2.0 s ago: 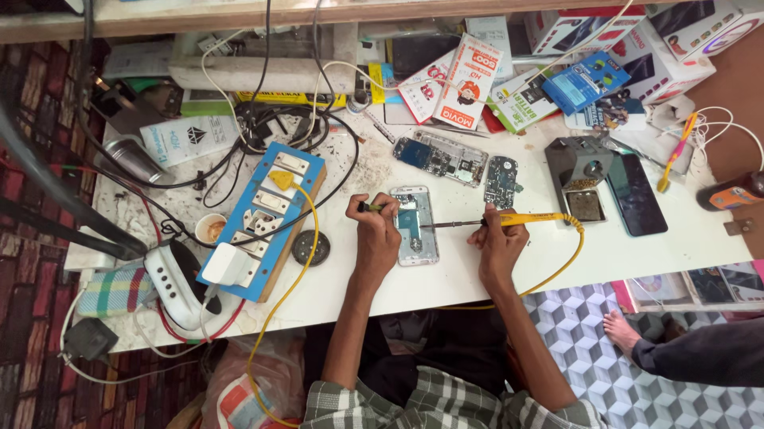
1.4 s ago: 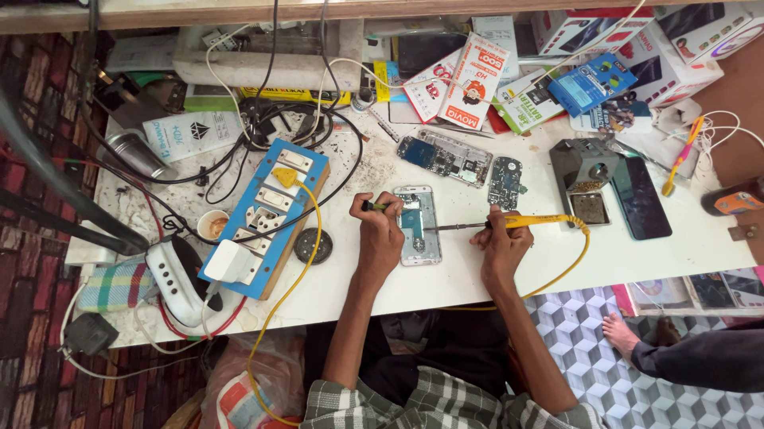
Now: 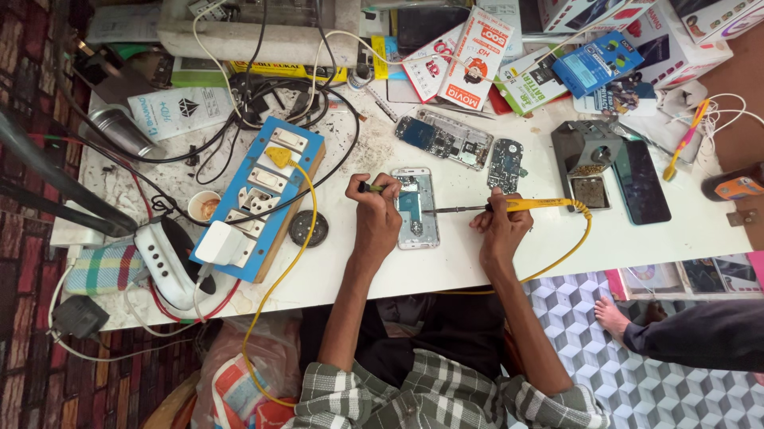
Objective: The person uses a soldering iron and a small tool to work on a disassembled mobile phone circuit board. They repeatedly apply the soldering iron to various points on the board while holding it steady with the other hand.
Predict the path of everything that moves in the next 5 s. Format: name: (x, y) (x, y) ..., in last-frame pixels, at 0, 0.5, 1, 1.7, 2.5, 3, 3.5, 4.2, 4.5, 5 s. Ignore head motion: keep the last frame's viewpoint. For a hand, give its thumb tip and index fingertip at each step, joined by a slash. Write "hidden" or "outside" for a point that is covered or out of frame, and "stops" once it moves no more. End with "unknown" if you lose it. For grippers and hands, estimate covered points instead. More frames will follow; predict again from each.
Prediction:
left hand: (390, 187)/(375, 180) (389, 187)/(375, 179) (388, 187)/(374, 179) (388, 186)/(373, 179) (388, 186)/(372, 180) (387, 187)/(373, 180) (389, 187)/(375, 181) (386, 181)/(370, 173) (382, 185)/(372, 177) (375, 183)/(365, 175)
right hand: (497, 188)/(493, 205) (493, 191)/(489, 206) (495, 190)/(491, 208) (491, 189)/(487, 205) (491, 189)/(487, 205) (491, 189)/(487, 207) (497, 187)/(493, 199) (504, 191)/(505, 198) (518, 189)/(511, 198) (508, 193)/(510, 196)

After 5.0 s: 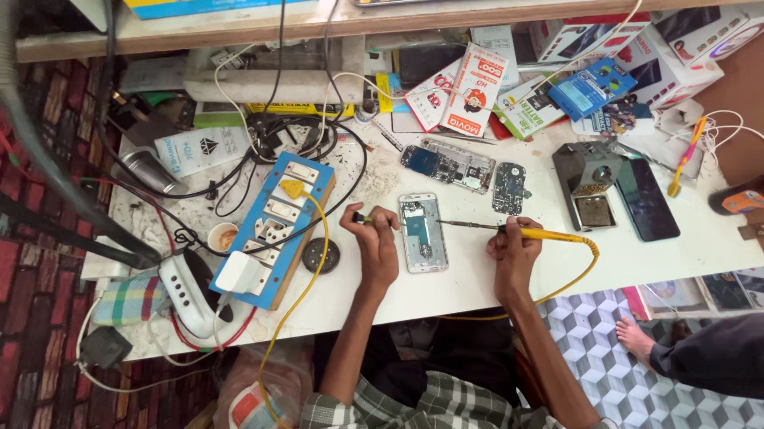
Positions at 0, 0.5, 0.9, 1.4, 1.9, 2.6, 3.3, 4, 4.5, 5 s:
small green and black screwdriver: (368, 220) (370, 221) (382, 222) (382, 220) (386, 216) (382, 213) (378, 214) (370, 207) stops
left hand: (381, 215)/(371, 208) (382, 213)/(371, 208) (396, 218)/(388, 207) (395, 215)/(386, 205) (399, 213)/(390, 203) (395, 211)/(384, 202) (393, 211)/(382, 203) (384, 201)/(373, 194) (386, 202)/(374, 196) (388, 206)/(375, 198)
right hand: (512, 219)/(515, 221) (514, 225)/(510, 225) (513, 230)/(510, 229) (512, 226)/(509, 234) (501, 229)/(499, 233) stops

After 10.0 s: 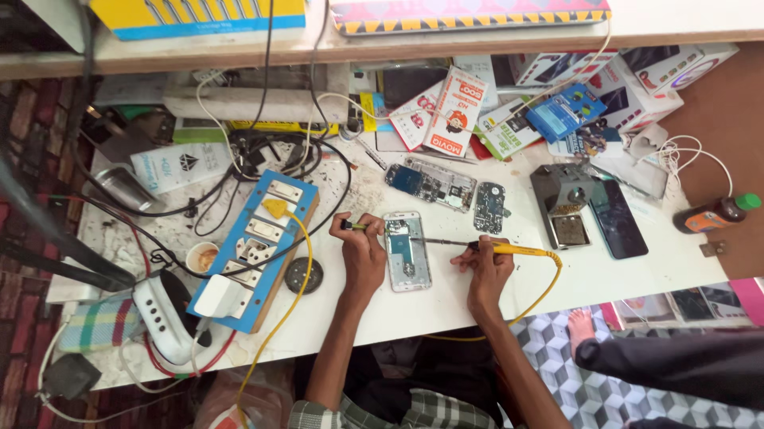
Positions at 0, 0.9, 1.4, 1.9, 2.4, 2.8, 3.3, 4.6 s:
right hand: (486, 237)/(478, 244) (493, 240)/(504, 229) (489, 237)/(493, 248) (482, 245)/(481, 244) (487, 239)/(477, 249) (479, 237)/(469, 244) stops

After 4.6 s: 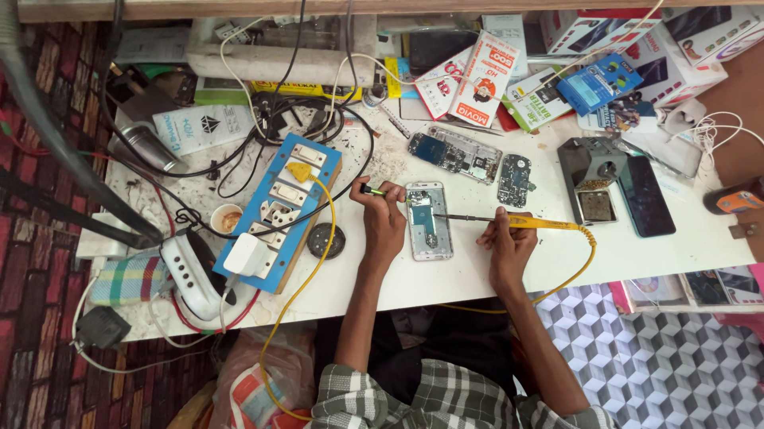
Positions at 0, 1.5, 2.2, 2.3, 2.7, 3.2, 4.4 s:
yellow soldering iron: (511, 222) (511, 222) (511, 228) (510, 229) (510, 232) (510, 234) (526, 234)
right hand: (502, 210)/(494, 222) (500, 211)/(493, 222) (500, 217)/(494, 229) (499, 218)/(494, 231) (501, 219)/(494, 234) (500, 222)/(497, 235) (521, 220)/(517, 228)

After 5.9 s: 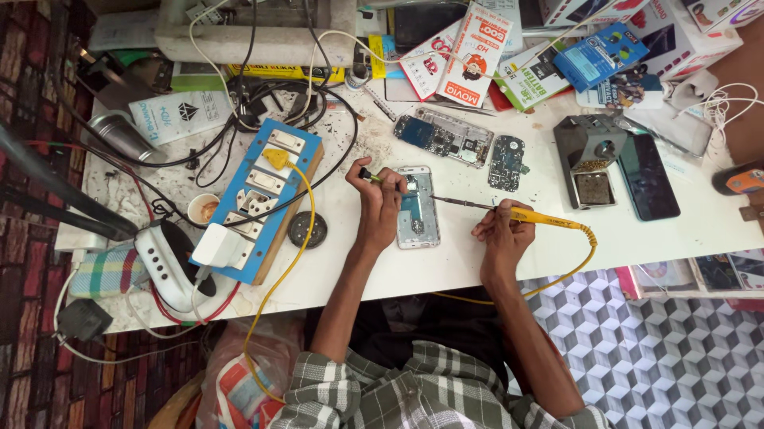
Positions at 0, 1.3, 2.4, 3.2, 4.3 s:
right hand: (507, 201)/(501, 205) (503, 200)/(502, 207) (494, 199)/(492, 207) (488, 197)/(491, 202) (489, 204)/(490, 207)

